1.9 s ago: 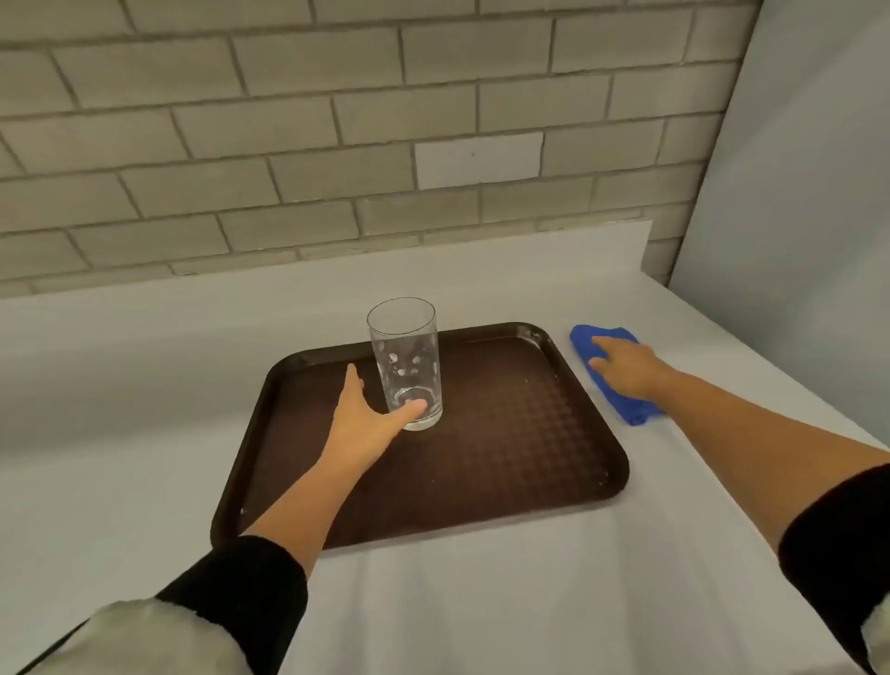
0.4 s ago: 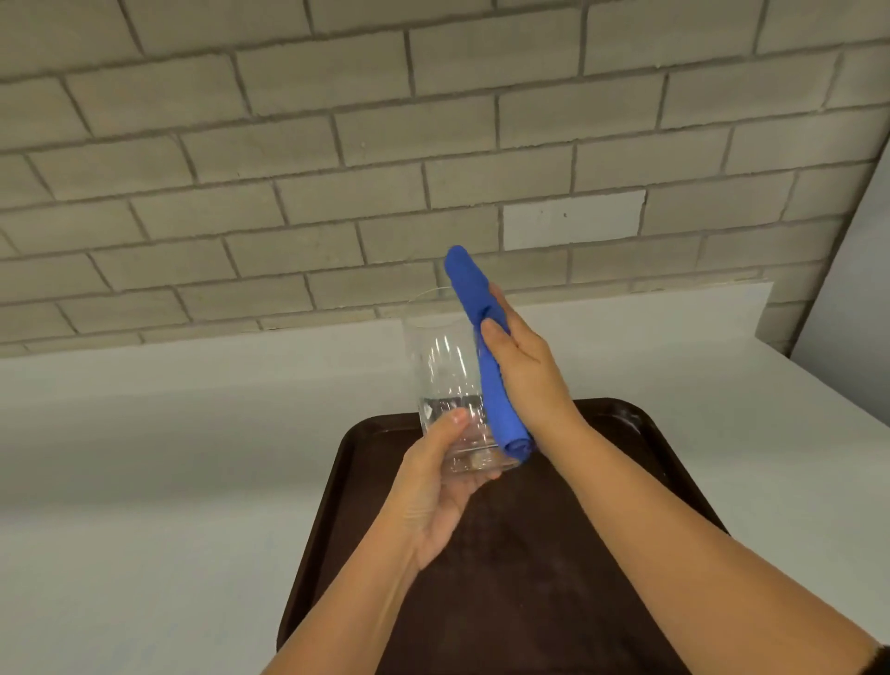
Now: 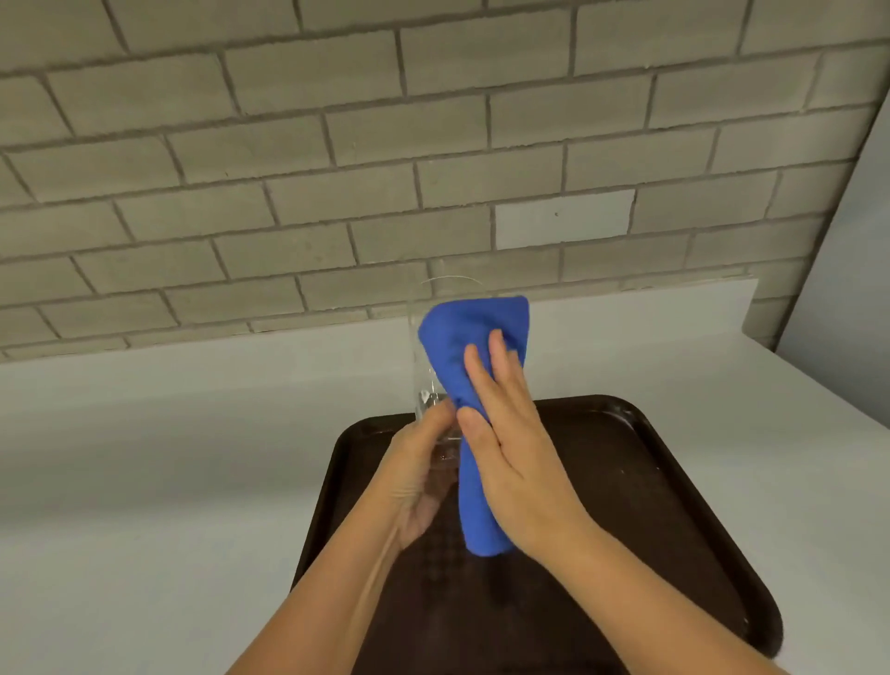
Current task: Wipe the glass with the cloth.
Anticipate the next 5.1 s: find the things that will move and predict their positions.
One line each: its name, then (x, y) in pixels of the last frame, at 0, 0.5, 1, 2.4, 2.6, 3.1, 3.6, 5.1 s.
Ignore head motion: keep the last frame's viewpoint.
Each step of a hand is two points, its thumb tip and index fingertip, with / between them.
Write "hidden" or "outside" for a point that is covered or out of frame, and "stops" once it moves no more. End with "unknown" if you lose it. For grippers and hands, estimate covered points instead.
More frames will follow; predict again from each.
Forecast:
clear drinking glass: (445, 369) (467, 343) (509, 344) (466, 332) (490, 338) (465, 341) (429, 342) (422, 366)
blue cloth: (476, 404) (503, 431) (530, 426) (509, 353) (532, 366) (514, 365) (462, 296) (469, 412)
left hand: (465, 405)/(493, 401) (482, 383)/(496, 390) (504, 353)/(469, 348) (443, 367)/(487, 349) (461, 362)/(503, 360) (473, 367)/(443, 316) (436, 351)/(458, 333) (453, 377)/(438, 357)
right hand: (454, 404)/(461, 346) (510, 384)/(491, 363) (550, 374)/(547, 343) (513, 297)/(500, 269) (539, 311)/(529, 275) (513, 318)/(521, 257) (437, 248)/(442, 195) (444, 412)/(462, 331)

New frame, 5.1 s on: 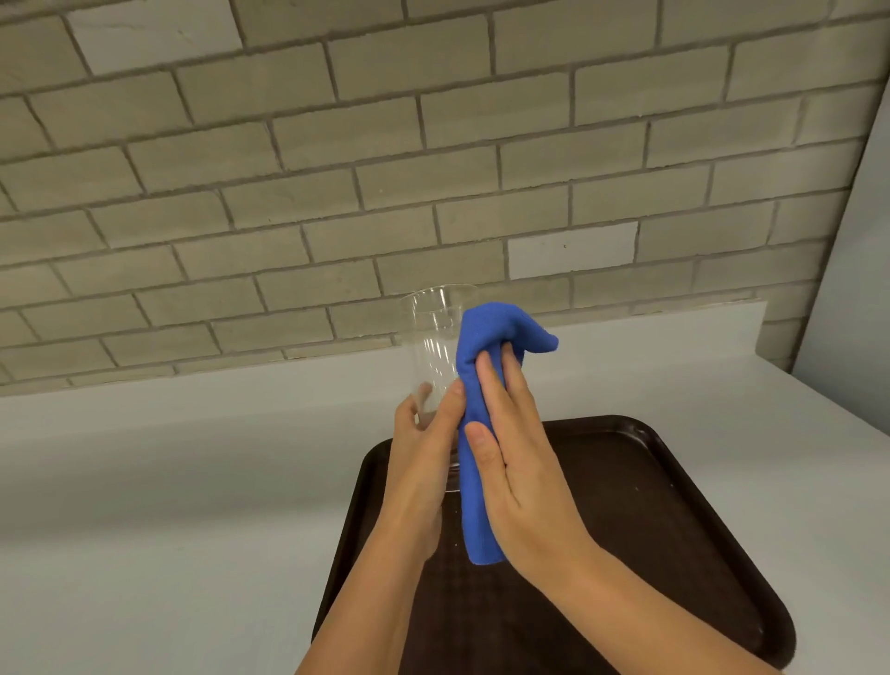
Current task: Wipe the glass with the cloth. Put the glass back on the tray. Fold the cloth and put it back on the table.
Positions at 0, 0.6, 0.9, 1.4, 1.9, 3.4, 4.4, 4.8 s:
clear drinking glass: (444, 383) (459, 385) (463, 380) (425, 414) (420, 363) (505, 446) stops
blue cloth: (484, 418) (495, 387) (499, 380) (436, 365) (492, 456) (639, 462) (636, 403) (614, 411)
left hand: (470, 390)/(457, 377) (445, 377)/(488, 381) (459, 363)/(448, 353) (414, 365)/(461, 358) (452, 349)/(400, 336) (547, 476)/(482, 422) (656, 334)/(667, 320) (604, 356)/(588, 344)
right hand: (463, 420)/(476, 350) (495, 324)/(494, 291) (498, 326)/(502, 289) (422, 358)/(424, 286) (479, 387)/(464, 373) (649, 406)/(624, 408) (664, 342)/(656, 311) (636, 329)/(655, 325)

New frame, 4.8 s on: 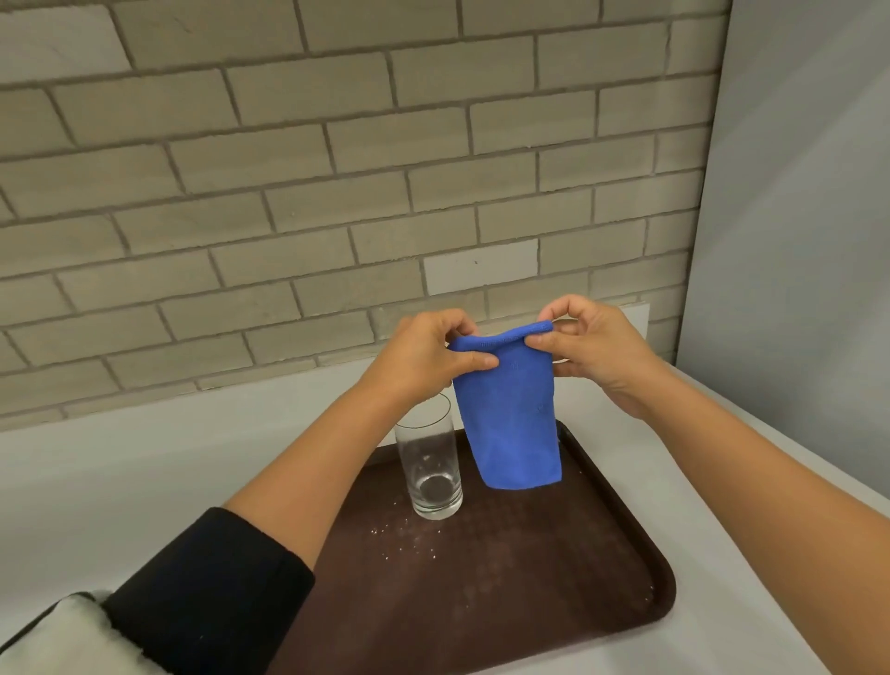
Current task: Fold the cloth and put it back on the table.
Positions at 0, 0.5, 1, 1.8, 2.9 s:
blue cloth: (510, 408) (551, 415) (692, 468) (647, 465) (640, 452)
left hand: (500, 360)/(482, 350) (533, 371)/(517, 350) (646, 397)/(634, 389) (595, 413)/(583, 405) (604, 443)/(590, 423)
right hand: (524, 334)/(537, 329) (572, 348)/(564, 322) (679, 388)/(669, 369) (630, 415)/(631, 400) (643, 486)/(644, 487)

